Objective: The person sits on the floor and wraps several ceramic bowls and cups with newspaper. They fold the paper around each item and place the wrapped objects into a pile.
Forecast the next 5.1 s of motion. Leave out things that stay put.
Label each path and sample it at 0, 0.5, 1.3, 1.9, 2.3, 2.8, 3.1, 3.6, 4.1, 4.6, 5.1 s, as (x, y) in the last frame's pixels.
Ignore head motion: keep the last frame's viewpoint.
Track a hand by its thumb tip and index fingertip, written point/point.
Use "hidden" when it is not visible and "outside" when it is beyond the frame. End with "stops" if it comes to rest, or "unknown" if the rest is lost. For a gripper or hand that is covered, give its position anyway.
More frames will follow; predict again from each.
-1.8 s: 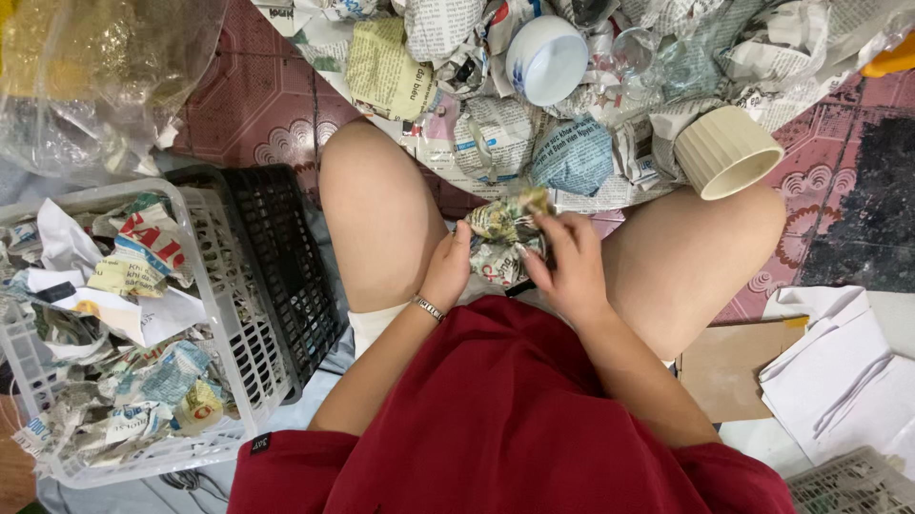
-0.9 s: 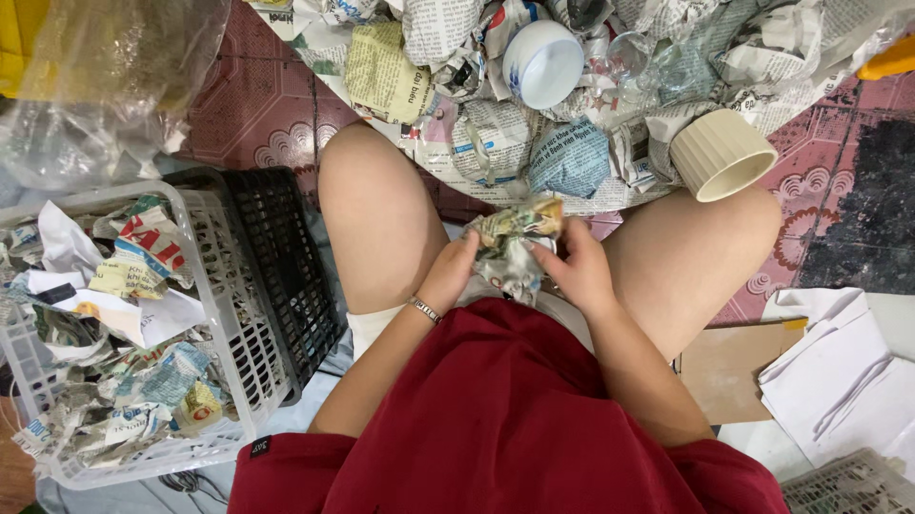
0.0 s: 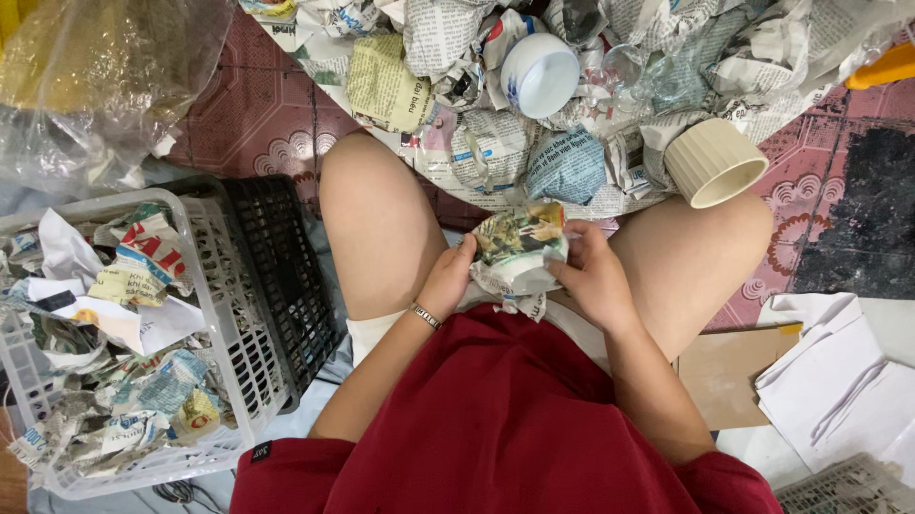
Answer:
blue and white porcelain lid: (526, 271) (549, 244) (588, 151) stops
greenish newspaper sheet with red headline: (515, 243) (496, 242) (503, 227) (505, 229) (487, 281) (457, 271) (440, 253) (445, 266) (436, 265) (415, 283) (411, 268)
left hand: (469, 235)/(496, 251) (454, 227)/(482, 242) (450, 223)/(481, 228) (451, 225)/(483, 231) (439, 267)/(452, 256) (471, 348)/(475, 323) (424, 319)/(441, 281) (436, 294)/(375, 222) (387, 265)/(367, 231) (412, 398)/(402, 316) (413, 350)/(416, 316)
right hand: (547, 262)/(561, 226) (580, 232)/(584, 222) (590, 185)/(584, 173) (577, 220)/(582, 175) (522, 283)/(504, 210) (485, 247)/(479, 232) (468, 246)/(460, 239) (481, 247)/(467, 240) (484, 237)/(475, 231) (468, 269)/(469, 229) (490, 282)/(451, 277)

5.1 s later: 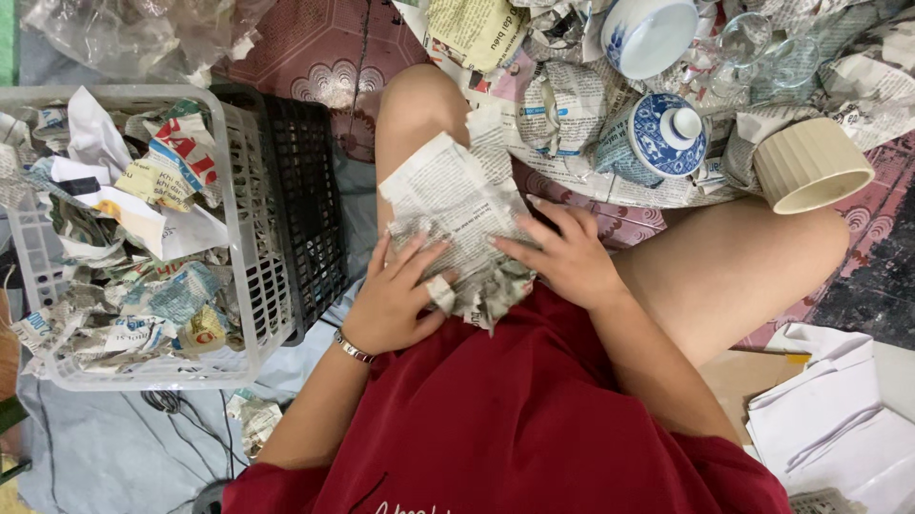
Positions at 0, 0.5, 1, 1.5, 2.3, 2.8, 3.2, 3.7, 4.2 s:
greenish newspaper sheet with red headline: (457, 226) (469, 249) (455, 246) (459, 243) (469, 243) (459, 235) (465, 226) (467, 223) (482, 207)
left hand: (444, 310)/(456, 275) (446, 304)/(465, 271) (426, 288)/(426, 265) (412, 264)/(418, 254) (435, 289)/(440, 263) (424, 269)/(372, 211) (477, 262)/(481, 224) (479, 252)/(462, 206) (475, 267)/(484, 243)
right hand: (535, 255)/(498, 243) (525, 269)/(500, 250) (517, 268)/(507, 257) (518, 256)/(507, 248) (523, 256)/(511, 240) (515, 237)/(513, 228) (522, 228)/(523, 211) (541, 225)/(560, 195) (536, 229)/(526, 231)

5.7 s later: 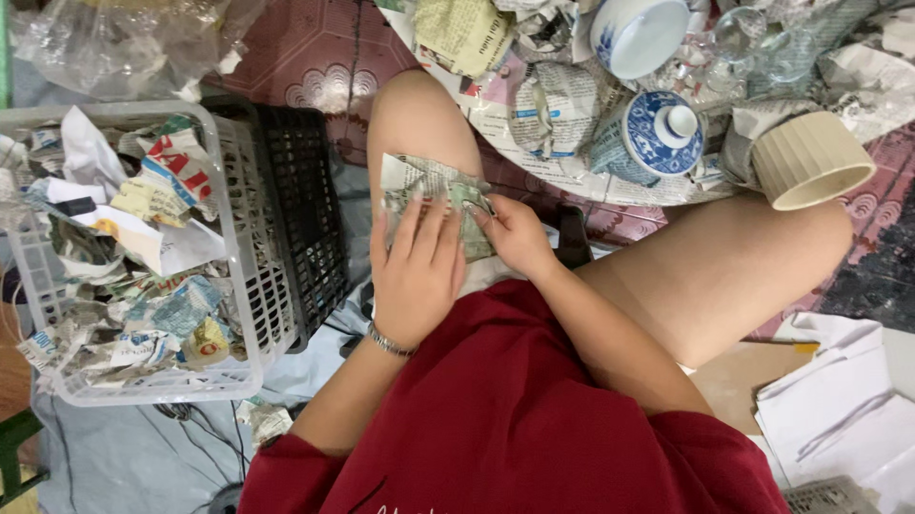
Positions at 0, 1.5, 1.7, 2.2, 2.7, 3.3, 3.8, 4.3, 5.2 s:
greenish newspaper sheet with red headline: (436, 203) (452, 236) (453, 229) (466, 225) (488, 247) (532, 234) (534, 234) (657, 228) (774, 153)
cream ribbed ceramic cup: (812, 160) (812, 160) (812, 160) (812, 160) (812, 160) (806, 165) (804, 155) (862, 171) outside
grey newspaper-wrapped bundle: (745, 138) (745, 138) (745, 138) (745, 138) (745, 138) (745, 138) (745, 138) (795, 136) (856, 175)
left hand: (457, 247)/(450, 215) (447, 269)/(453, 255) (445, 248)/(436, 224) (441, 230)/(436, 190) (475, 263)/(413, 197) (517, 251)/(522, 234) (522, 250)/(525, 236) (626, 245)/(624, 232) (740, 139)/(742, 138)
right hand: (475, 215)/(474, 209) (492, 280)/(494, 224) (478, 247)/(494, 199) (470, 234)/(491, 200) (508, 245)/(510, 201) (717, 202)/(862, 173) (726, 152)/(867, 157) (762, 155)/outside (825, 211)/(858, 196)

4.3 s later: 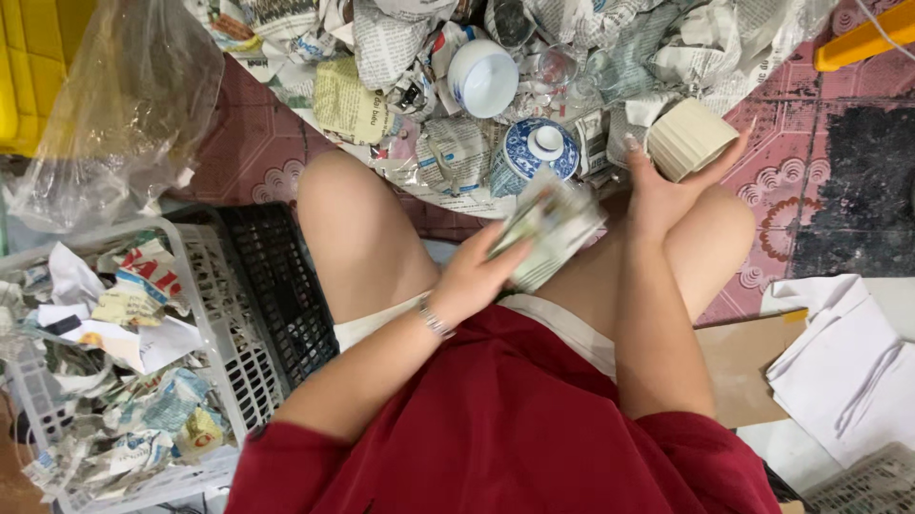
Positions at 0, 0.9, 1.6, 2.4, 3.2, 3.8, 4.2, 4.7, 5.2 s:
blue and white porcelain lid: (540, 150) (540, 150) (540, 150) (540, 150) (547, 150) (597, 145) outside outside outside
greenish newspaper sheet with red headline: (549, 228) (636, 141) hidden hidden hidden hidden hidden hidden hidden
cream ribbed ceramic cup: (691, 138) (759, 168) (709, 136) (687, 140) (691, 120) stops
grey newspaper-wrapped bundle: (639, 123) (698, 142) (653, 118) (633, 120) (643, 122) stops
left hand: (525, 250)/(526, 239) (607, 136)/(611, 133) (612, 142)/(619, 108) (571, 192)/(574, 134) (405, 235)/(398, 210) (425, 236)/(417, 209) (426, 228)/(423, 215) (424, 231)/(420, 219) (420, 233)/(415, 224)
right hand: (627, 144)/(749, 126) (697, 176)/(728, 155) (638, 159)/(749, 129) (634, 173)/(721, 135) (542, 203)/(562, 150) (627, 148)/(627, 121) outside (585, 124)/(595, 86) (516, 200)/(538, 141)

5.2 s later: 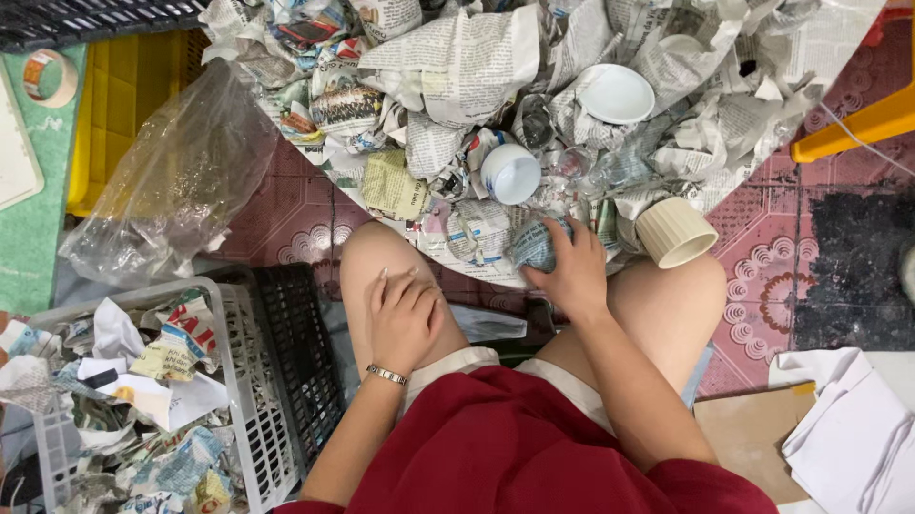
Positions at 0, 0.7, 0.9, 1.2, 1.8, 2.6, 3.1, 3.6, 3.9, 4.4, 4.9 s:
cream ribbed ceramic cup: (675, 231) (689, 230) (681, 232) (657, 248) (547, 243) (546, 233) stops
newspaper sheet with blue panel: (536, 244) (489, 334) (479, 332) (481, 326) (478, 325) (486, 331) (485, 339) (486, 333) (483, 298) (490, 295) (494, 317)
brown cup with white interior: hidden hidden hidden hidden hidden hidden hidden (465, 334) (489, 340) (480, 343) (549, 276)
left hand: (440, 301)/(436, 292) (461, 316)/(500, 300) (450, 310)/(490, 294) (452, 307)/(487, 291) (458, 311)/(478, 294) (459, 309)/(487, 294) (467, 316)/(490, 312) (475, 316)/(485, 306) (476, 311)/(498, 311) (484, 318)/(499, 317) (469, 301)/(496, 302)
right hand: (529, 271)/(549, 220) (623, 266)/(693, 230) (649, 252)/(704, 220) (627, 272)/(683, 239) (532, 295)/(534, 248) (499, 335)/(505, 287) (494, 315)/(495, 294) (505, 325)/(500, 306) (513, 312)/(509, 309) (490, 336)/(488, 314) (561, 267)/(568, 246)

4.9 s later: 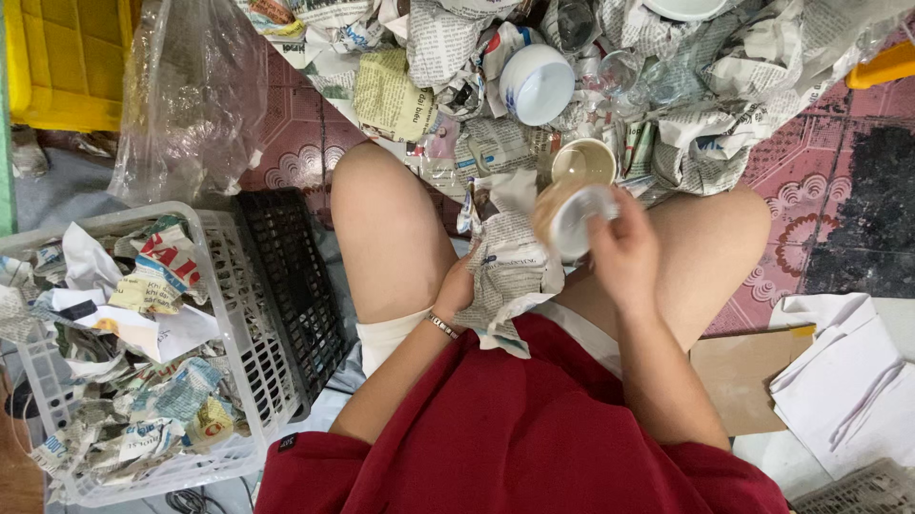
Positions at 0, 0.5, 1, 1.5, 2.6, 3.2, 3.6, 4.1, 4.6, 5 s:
newspaper sheet with blue panel: (508, 261) (514, 267) (487, 271) (401, 282) (415, 282) (407, 291) (405, 288) (405, 282) stops
brown cup with white interior: (575, 218) (592, 167) (582, 164) stops
left hand: (480, 244)/(508, 246) (482, 239)/(513, 246) (449, 260)/(480, 255) (389, 352)/(376, 310) (344, 315)/(325, 280) (333, 226)/(348, 232) (315, 307)/(321, 275) (387, 353)/(411, 332) (381, 339)/(388, 328) (362, 304)/(370, 307)
right hand: (590, 209)/(599, 186) (613, 186)/(646, 157) (510, 336)/(504, 308) (481, 334)/(474, 324) (502, 315)/(480, 310) (500, 330)/(480, 322) (495, 326)/(479, 318) (486, 306)/(439, 297) (480, 309)/(465, 292) (460, 268)/(449, 267)

